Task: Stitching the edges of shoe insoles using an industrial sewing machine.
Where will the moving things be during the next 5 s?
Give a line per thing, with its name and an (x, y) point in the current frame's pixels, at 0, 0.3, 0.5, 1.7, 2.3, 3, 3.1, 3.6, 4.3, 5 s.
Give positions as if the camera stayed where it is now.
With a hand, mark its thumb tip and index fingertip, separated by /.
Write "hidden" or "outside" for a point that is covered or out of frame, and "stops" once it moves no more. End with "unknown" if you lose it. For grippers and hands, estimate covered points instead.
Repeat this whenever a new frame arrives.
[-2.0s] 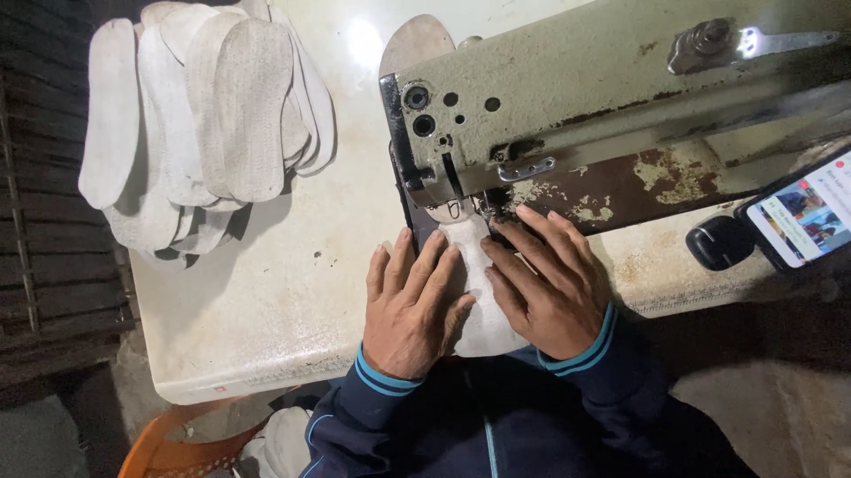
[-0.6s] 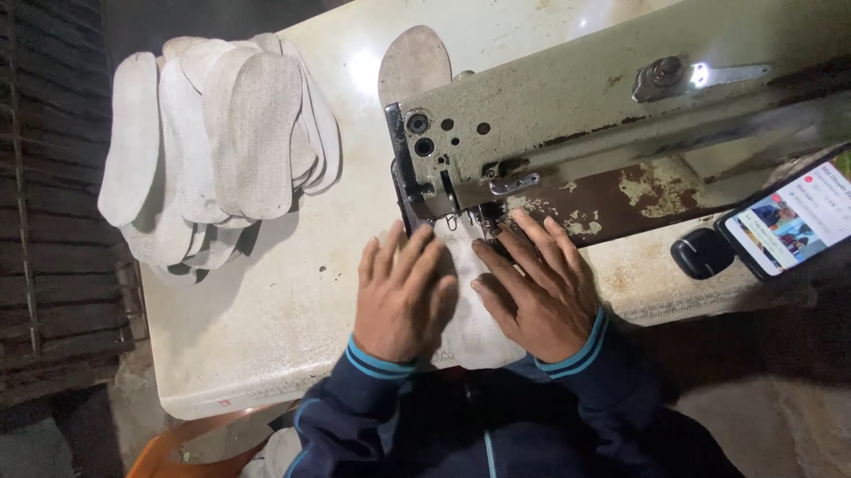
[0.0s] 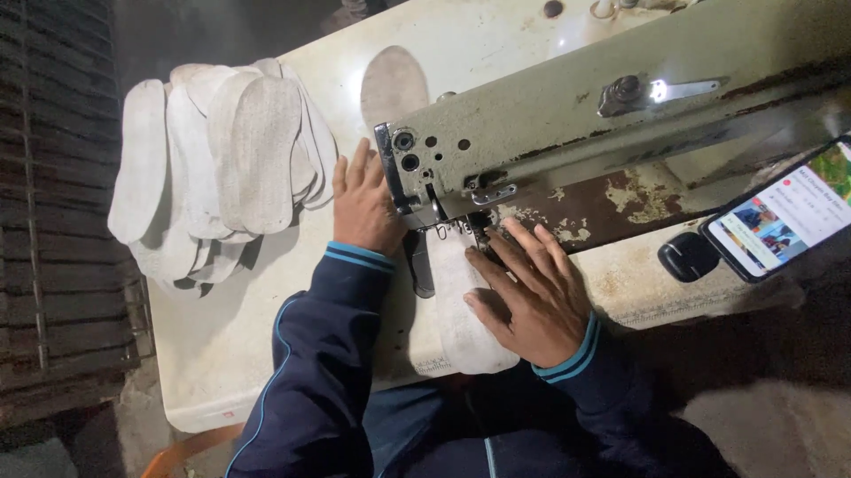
dirty beige insole: (396, 101) (359, 128) (348, 113) (62, 83) (214, 189) stops
white insole: (463, 281) (459, 280) (458, 281) (454, 269) (456, 254) (467, 237) (468, 235) (445, 243) (439, 232) (441, 234)
off-white insole: hidden hidden hidden hidden hidden outside outside outside (139, 475) (413, 366)
left hand: (391, 193)/(407, 157) (389, 186)/(388, 171) (380, 164)/(371, 138) (4, 149)/outside (140, 453)/(103, 463) outside outside outside outside (385, 386)/(387, 368)
right hand: (468, 294)/(467, 255) (469, 292)/(468, 256) (469, 294)/(467, 256) (479, 285)/(476, 255) (491, 278)/(482, 262) unknown

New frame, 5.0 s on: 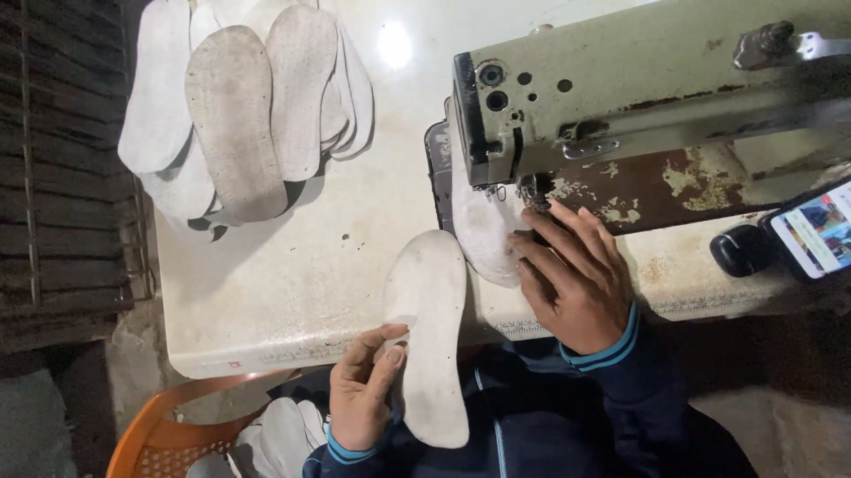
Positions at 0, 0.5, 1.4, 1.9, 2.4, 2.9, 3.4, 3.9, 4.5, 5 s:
white insole: (479, 199) (482, 198) (475, 193) (470, 183) (474, 33) stops
off-white insole: (428, 335) (429, 347) (459, 355) (473, 359) (484, 345) (493, 338) (497, 328) (500, 315) (497, 282) (490, 280)
left hand: (398, 351)/(401, 334) (408, 357)/(406, 321) (438, 368)/(440, 333) (448, 369)/(452, 332) (459, 361)/(458, 311) (467, 355)/(461, 303) (471, 348)/(461, 293) (477, 332)/(467, 278) (449, 293)/(452, 266) (410, 118)/(417, 92)
right hand: (521, 264)/(514, 242) (523, 261)/(511, 238) (520, 257)/(516, 226) (521, 255)/(515, 228) (534, 254)/(517, 231) (554, 250)/(517, 233) (554, 248)/(517, 231) (548, 248)/(518, 231) (521, 269)/(502, 249) (513, 280)/(498, 251)

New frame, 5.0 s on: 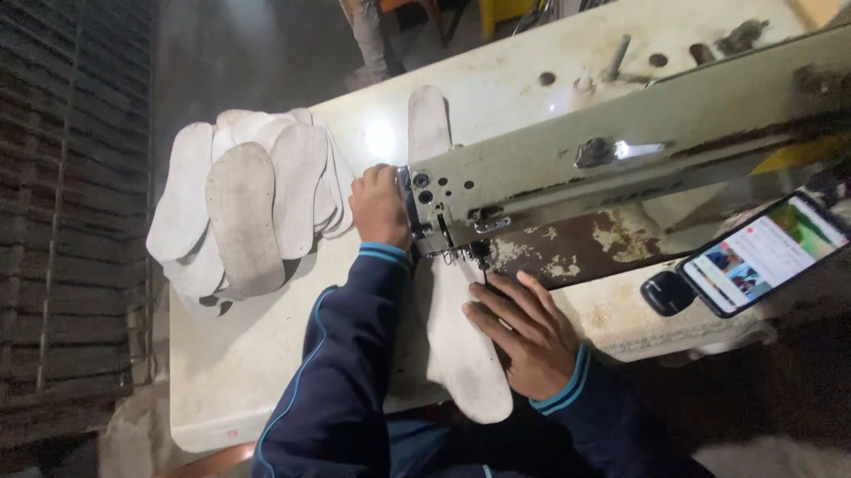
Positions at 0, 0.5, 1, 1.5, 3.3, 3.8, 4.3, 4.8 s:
white insole: (429, 137) (345, 138) (225, 196) stops
off-white insole: (461, 332) (456, 327) (462, 309) (465, 288) (464, 249) (460, 244) (450, 244) (446, 257)
curled white insole: hidden hidden hidden hidden hidden hidden (195, 477) (450, 383)
left hand: (393, 199)/(397, 178) (326, 165)/(325, 160) (132, 341)/(91, 336) outside unknown
right hand: (482, 331)/(465, 306) (481, 362)/(456, 320) (501, 348)/(463, 331) (497, 343)/(453, 321) (487, 323)/(465, 307) (487, 318)/(470, 302) (485, 319)/(471, 298) (478, 340)/(467, 309)

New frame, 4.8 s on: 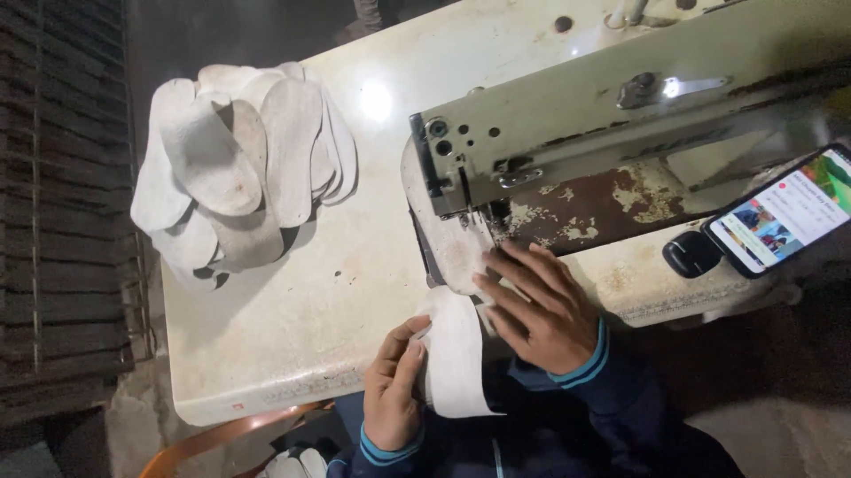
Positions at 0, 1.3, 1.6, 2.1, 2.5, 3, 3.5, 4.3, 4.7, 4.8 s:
off-white insole: (448, 223) (426, 95) (426, 95) (426, 95) (426, 95) (426, 95) (426, 95) (426, 95) (408, 91) (400, 94)
curled white insole: (456, 352) (477, 351) (479, 344) (483, 331) (483, 321) (481, 309) (480, 284) (471, 284) (463, 279) (462, 274)
left hand: (416, 344)/(425, 324) (462, 361)/(469, 344) (459, 355)/(466, 335) (461, 338)/(465, 317) (462, 326)/(466, 306) (460, 312)/(463, 292) (374, 227)/(377, 213) (390, 144)/(371, 114) (386, 134)/(385, 120) (378, 134)/(378, 117)
right hand: (486, 307)/(475, 275) (498, 302)/(479, 293) (498, 293)/(479, 281) (511, 284)/(480, 270) (519, 279)/(483, 265) (523, 277)/(481, 266) (497, 285)/(487, 267) (484, 303)/(480, 266) (505, 298)/(472, 283) (497, 306)/(475, 288)

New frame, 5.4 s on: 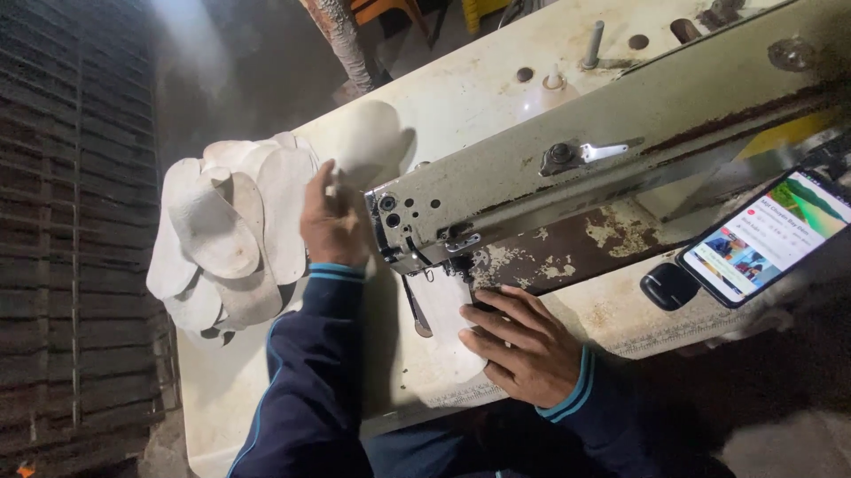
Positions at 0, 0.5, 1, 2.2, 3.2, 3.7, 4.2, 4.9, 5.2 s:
off-white insole: (366, 149) (203, 239) stops
curled white insole: (449, 312) (436, 298) (418, 290) (436, 261) (411, 253) (401, 172) stops
bright white insole: hidden hidden hidden hidden hidden (264, 474) (468, 396) (488, 395) (490, 387)
left hand: (344, 185)/(332, 163) (175, 279)/(143, 263) outside outside unknown
right hand: (480, 352)/(466, 337) (480, 353)/(459, 334) (482, 350)/(465, 338) (498, 335)/(491, 315) (474, 341)/(468, 318) (476, 351)/(470, 319) (483, 357)/(463, 341) (494, 331)/(477, 310) (498, 332)/(475, 314)

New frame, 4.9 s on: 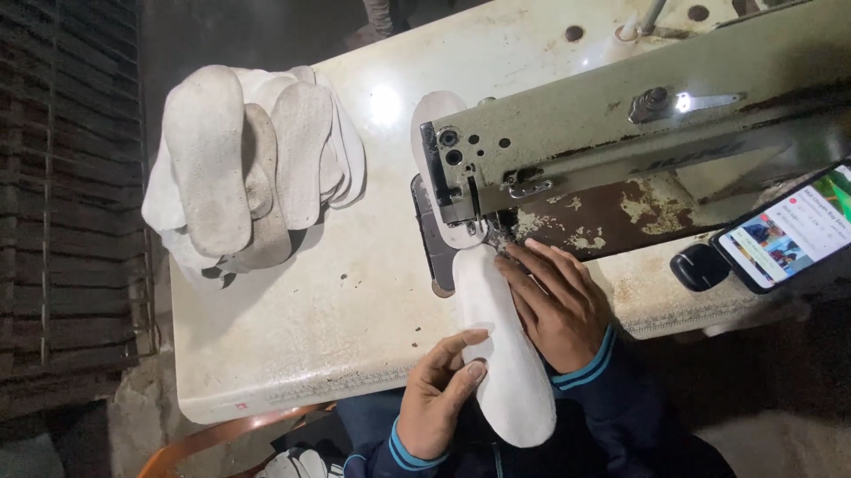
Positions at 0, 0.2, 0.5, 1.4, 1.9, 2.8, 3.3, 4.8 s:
curled white insole: (437, 114) (437, 114) (437, 114) (437, 114) (437, 114) (393, 292) (67, 172) (252, 278)
bright white insole: (500, 345) (502, 338) (504, 333) (488, 309) (485, 306) (477, 293) (467, 273) (458, 235)
left hand: (479, 363)/(487, 336) (477, 350)/(480, 322) (477, 343)/(479, 314) (404, 247)/(412, 226) (411, 197)/(409, 164) (373, 363)/(383, 334) outside (202, 471)/(178, 473)
right hand: (511, 284)/(498, 260) (515, 285)/(495, 265) (515, 286)/(494, 269) (510, 296)/(489, 282) (500, 306)/(489, 281) (480, 333)/(486, 283) (514, 319)/(484, 289) (507, 301)/(497, 292)

